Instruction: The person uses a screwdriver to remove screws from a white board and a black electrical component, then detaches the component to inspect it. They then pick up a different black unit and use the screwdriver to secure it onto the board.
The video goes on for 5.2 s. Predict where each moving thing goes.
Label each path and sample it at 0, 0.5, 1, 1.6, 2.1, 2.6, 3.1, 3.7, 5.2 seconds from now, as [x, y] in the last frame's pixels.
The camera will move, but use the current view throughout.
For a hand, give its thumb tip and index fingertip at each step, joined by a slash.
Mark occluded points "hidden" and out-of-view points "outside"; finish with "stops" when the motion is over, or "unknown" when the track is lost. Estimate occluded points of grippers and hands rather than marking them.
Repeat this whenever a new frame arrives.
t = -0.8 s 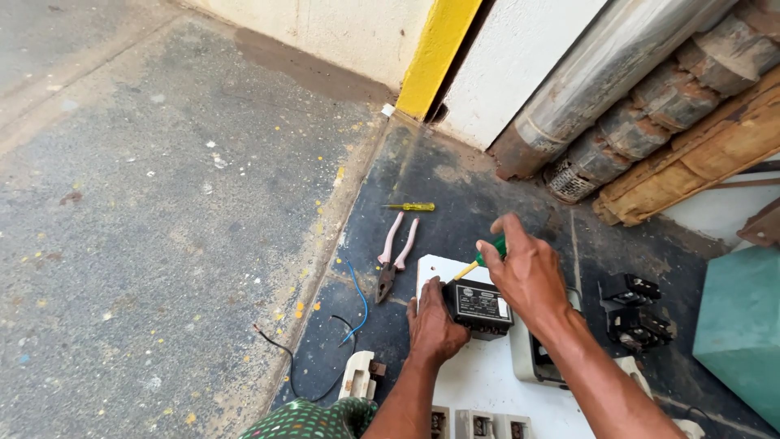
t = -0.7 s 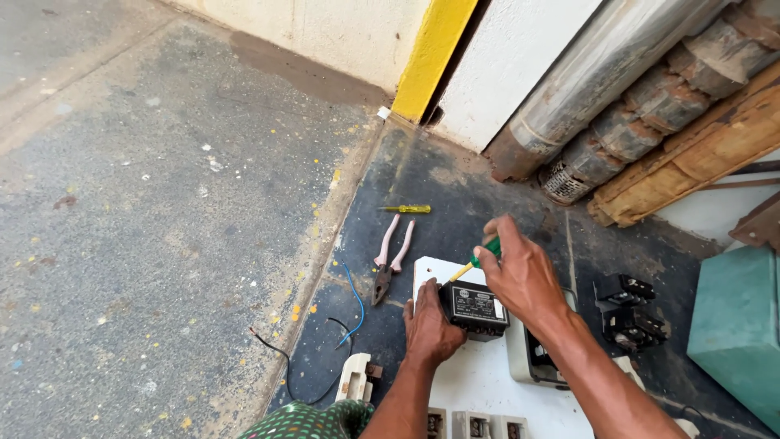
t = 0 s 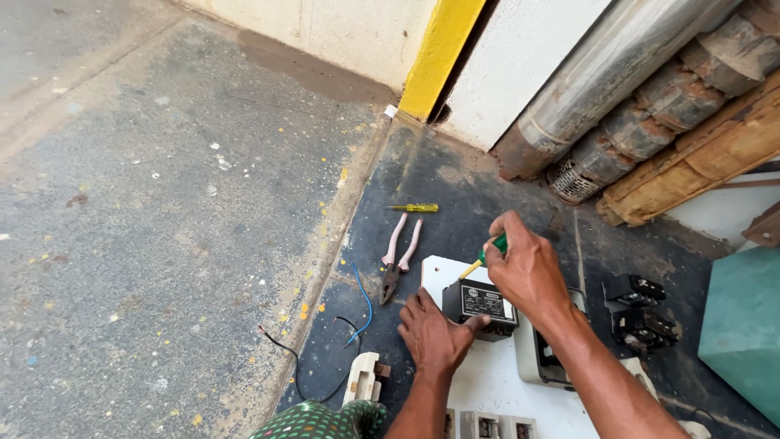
green-handled screwdriver with yellow shaft: [480, 260] [482, 262] [482, 262] [499, 277] [514, 292] [528, 280] [585, 372] [542, 375] [531, 343]
white mounting board: [487, 372] [487, 372] [487, 372] [499, 382] [511, 388] [515, 394] [521, 391] [511, 380] [502, 396]
black electrical unit with label: [481, 307] [481, 307] [481, 307] [492, 320] [502, 329] [503, 336] [509, 339] [485, 317] [479, 347]
left hand: [491, 319]/[417, 290] [494, 325]/[431, 290] [463, 301]/[433, 281] [448, 309]/[423, 309] [458, 311]/[442, 304] [457, 308]/[456, 302] [453, 293]/[453, 299] [421, 285]/[429, 303] [425, 338]/[414, 342]
right hand: [491, 246]/[494, 235] [492, 249]/[497, 241] [491, 250]/[496, 240] [513, 273]/[516, 267] [533, 288]/[541, 284] [557, 258]/[590, 231] [555, 310]/[557, 298] [480, 333]/[524, 299] [496, 331]/[526, 326]

